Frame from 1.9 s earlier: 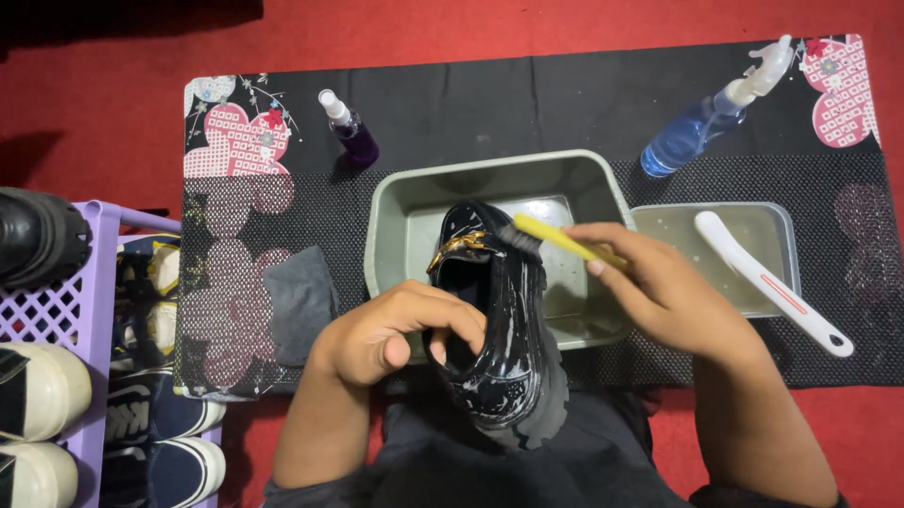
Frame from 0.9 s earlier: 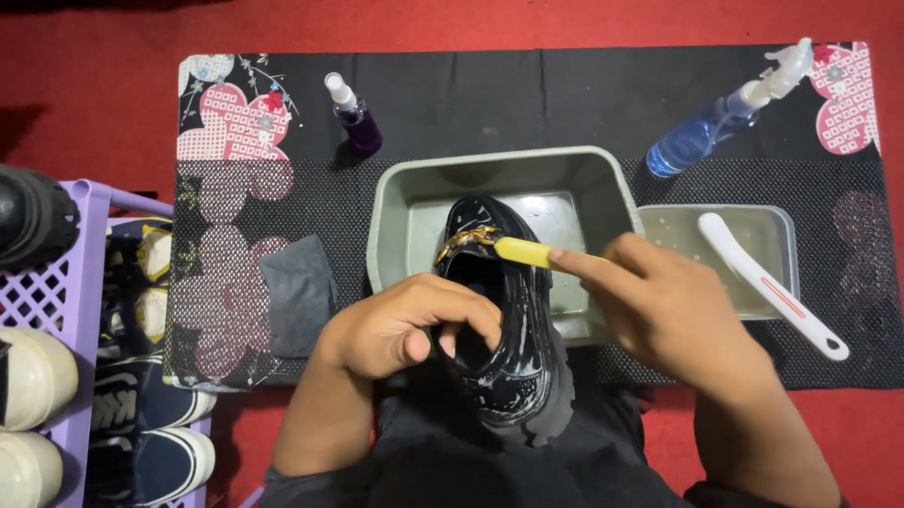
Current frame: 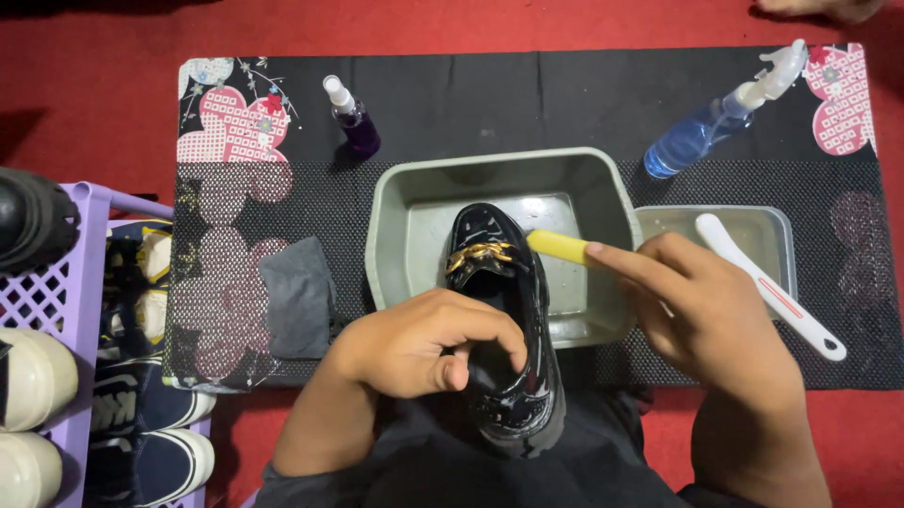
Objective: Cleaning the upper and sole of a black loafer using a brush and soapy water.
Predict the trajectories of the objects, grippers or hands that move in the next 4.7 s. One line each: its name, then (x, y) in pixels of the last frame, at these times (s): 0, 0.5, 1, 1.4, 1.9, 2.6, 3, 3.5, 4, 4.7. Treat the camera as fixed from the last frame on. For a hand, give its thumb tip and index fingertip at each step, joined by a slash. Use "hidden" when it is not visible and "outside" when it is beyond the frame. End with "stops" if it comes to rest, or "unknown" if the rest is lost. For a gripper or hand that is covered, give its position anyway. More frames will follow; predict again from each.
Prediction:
black loafer with gold chain: (503, 325) (504, 323) (499, 324) (505, 325) (506, 323) (495, 330) (493, 327) (497, 333) (512, 328) (542, 325)
yellow brush: (593, 255) (585, 278) (604, 279) (601, 277) (581, 240) (608, 226) (620, 227) (676, 240) (668, 272) (689, 315)
left hand: (455, 374)/(517, 368) (462, 379)/(522, 371) (460, 378)/(521, 371) (466, 384)/(524, 372) (470, 382)/(525, 375) (415, 337)/(521, 341) (434, 243)/(451, 245) (510, 262)/(505, 266) (533, 231)/(521, 241) (572, 225)/(587, 212)
right hand: (630, 280)/(594, 250) (614, 302)/(580, 271) (634, 302)/(601, 274) (628, 310)/(598, 271) (616, 259)/(581, 231) (631, 246)/(605, 219) (642, 246)/(622, 218) (694, 259)/(684, 234) (677, 286)/(677, 268) (720, 330)/(696, 302)

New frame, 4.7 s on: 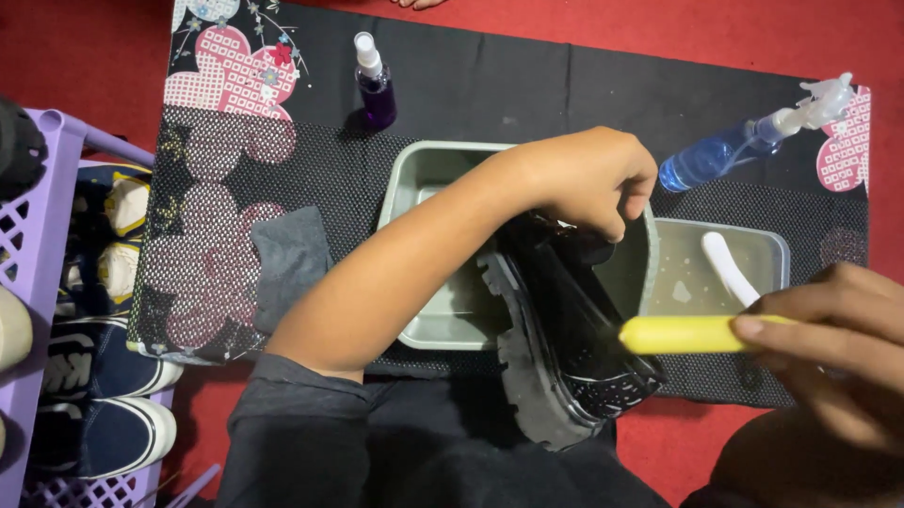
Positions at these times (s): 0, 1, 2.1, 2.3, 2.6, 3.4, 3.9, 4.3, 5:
yellow brush: (727, 334) (641, 424) hidden hidden hidden (620, 455) (594, 435) (629, 469) (677, 462)
left hand: (607, 229)/(623, 217) (614, 232)/(627, 211) (616, 231)/(633, 209) (615, 232)/(633, 209) (616, 231)/(634, 206) (619, 232)/(632, 204) (619, 232)/(632, 204) (619, 227)/(639, 203) (618, 233)/(631, 205)
right hand: (755, 352)/(740, 323) (651, 415)/(655, 412) unknown

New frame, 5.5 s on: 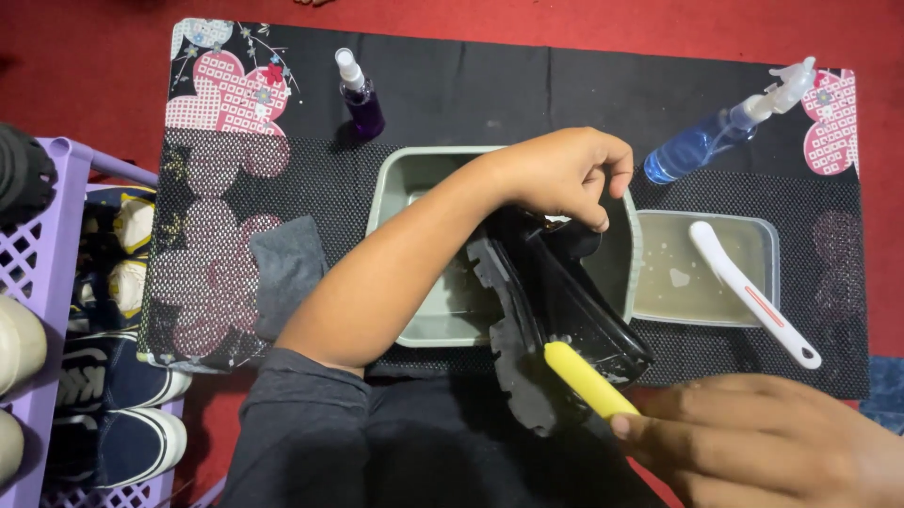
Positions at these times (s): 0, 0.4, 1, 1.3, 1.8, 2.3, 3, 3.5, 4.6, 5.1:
yellow brush: (613, 405) (681, 419) (596, 360) (583, 370) (579, 394) (549, 324) (563, 309) (559, 299) (607, 361) (592, 337)
right hand: (668, 478)/(653, 455) (703, 480)/(689, 448) (646, 435)/(621, 409) (628, 446)/(601, 416) (617, 468)/(598, 440) (579, 386)/(580, 378) (600, 372)/(585, 355) (589, 343)/(585, 338) (640, 427)/(628, 418) (615, 382)/(601, 361)

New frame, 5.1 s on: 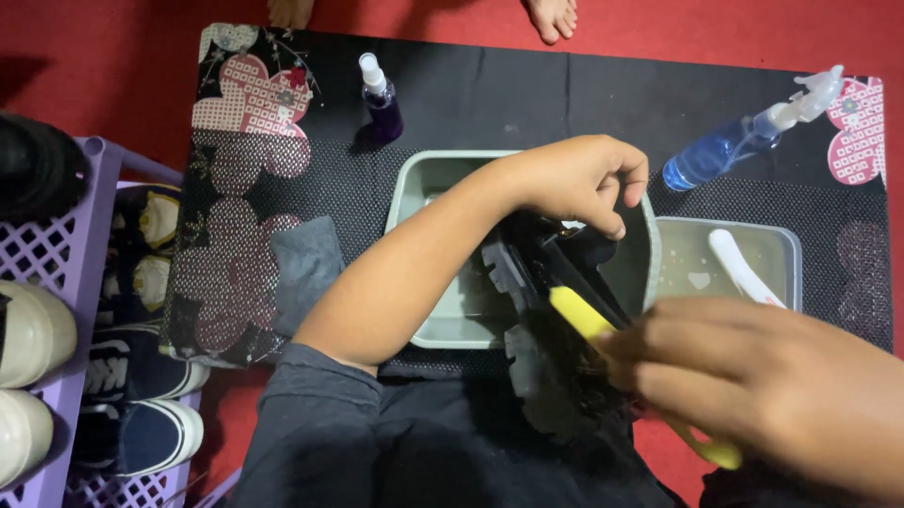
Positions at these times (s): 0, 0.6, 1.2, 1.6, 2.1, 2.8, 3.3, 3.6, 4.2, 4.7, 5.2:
black loafer with gold chain: (562, 322) (560, 323) (562, 320) (540, 326) (546, 326) (537, 316) (526, 314) (524, 312) stops
yellow brush: (613, 344) (575, 324) (661, 380) (775, 325) (686, 306) (643, 276) (604, 272) (590, 276) (587, 283) (581, 270) (575, 238)
left hand: (617, 235)/(621, 205) (618, 237)/(623, 208) (617, 236)/(621, 206) (570, 243)/(595, 217) (552, 260)/(553, 259) (498, 242)/(502, 239) (479, 248)/(483, 244) (477, 247)/(480, 246) (475, 251)/(473, 248) stops
right hand: (636, 390)/(621, 369) (592, 354)/(589, 346) (764, 455)/(662, 407) (793, 352)/(812, 339) (694, 316)/(708, 314) (656, 297)/(658, 286) (609, 298)/(614, 287) (598, 292)/(597, 270) (591, 290)/(573, 263) (579, 281)/(567, 267) (573, 257)/(566, 236)

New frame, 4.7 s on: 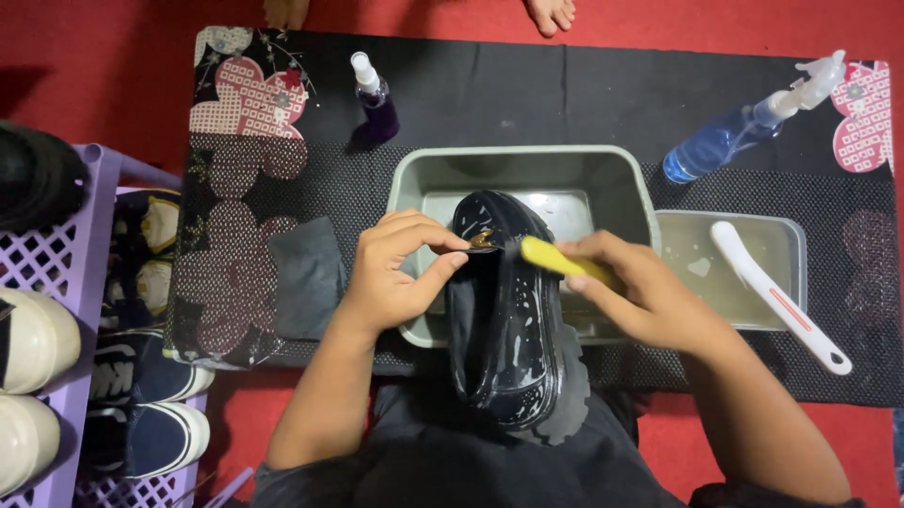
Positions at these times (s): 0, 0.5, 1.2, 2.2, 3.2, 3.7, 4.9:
black loafer with gold chain: (514, 315) (512, 314) (511, 308) (552, 304) (557, 225) (557, 221) (546, 243)
yellow brush: (576, 267) (570, 235) (559, 224) (667, 216) (709, 205) (713, 204) (723, 240)
gray-green plastic basin: (523, 247) (523, 247) (523, 247) (523, 247) (523, 220) (528, 259) (531, 268)
left hand: (466, 250)/(465, 248) (463, 252)/(461, 252) (463, 259)/(459, 260) (537, 279)/(547, 275) (537, 191)/(547, 187) (538, 165)/(544, 167) (527, 193)/(535, 197)
right hand: (573, 279)/(562, 264) (568, 254)/(561, 232) (556, 234)/(545, 215) (670, 234)/(670, 205) (649, 248)/(704, 183) (648, 251)/(708, 183) (648, 271)/(710, 223)

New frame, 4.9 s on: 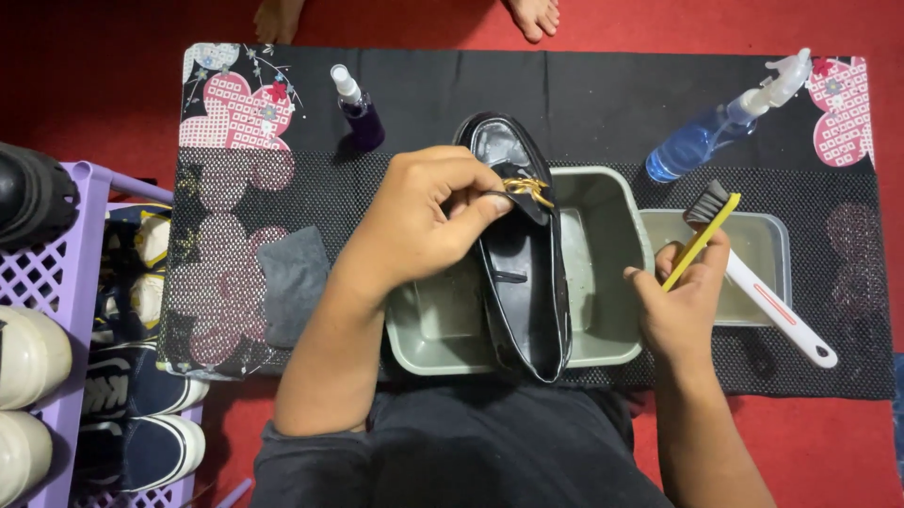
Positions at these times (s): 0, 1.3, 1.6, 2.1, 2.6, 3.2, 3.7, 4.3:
yellow brush: (702, 237) (548, 141) (542, 141) (543, 143) (546, 167) (545, 161) (547, 159) (536, 159)
left hand: (497, 198)/(504, 201) (497, 237)/(492, 238) (494, 240)/(495, 238) (489, 243)/(491, 241) (489, 240)/(483, 243) stops
right hand: (631, 270)/(690, 221) (541, 158)/(537, 133) (533, 161)/(530, 136) (537, 173)/(528, 143) (541, 181)/(539, 155) (539, 182)/(537, 152) (540, 168)/(549, 150) (533, 175)/(534, 157)

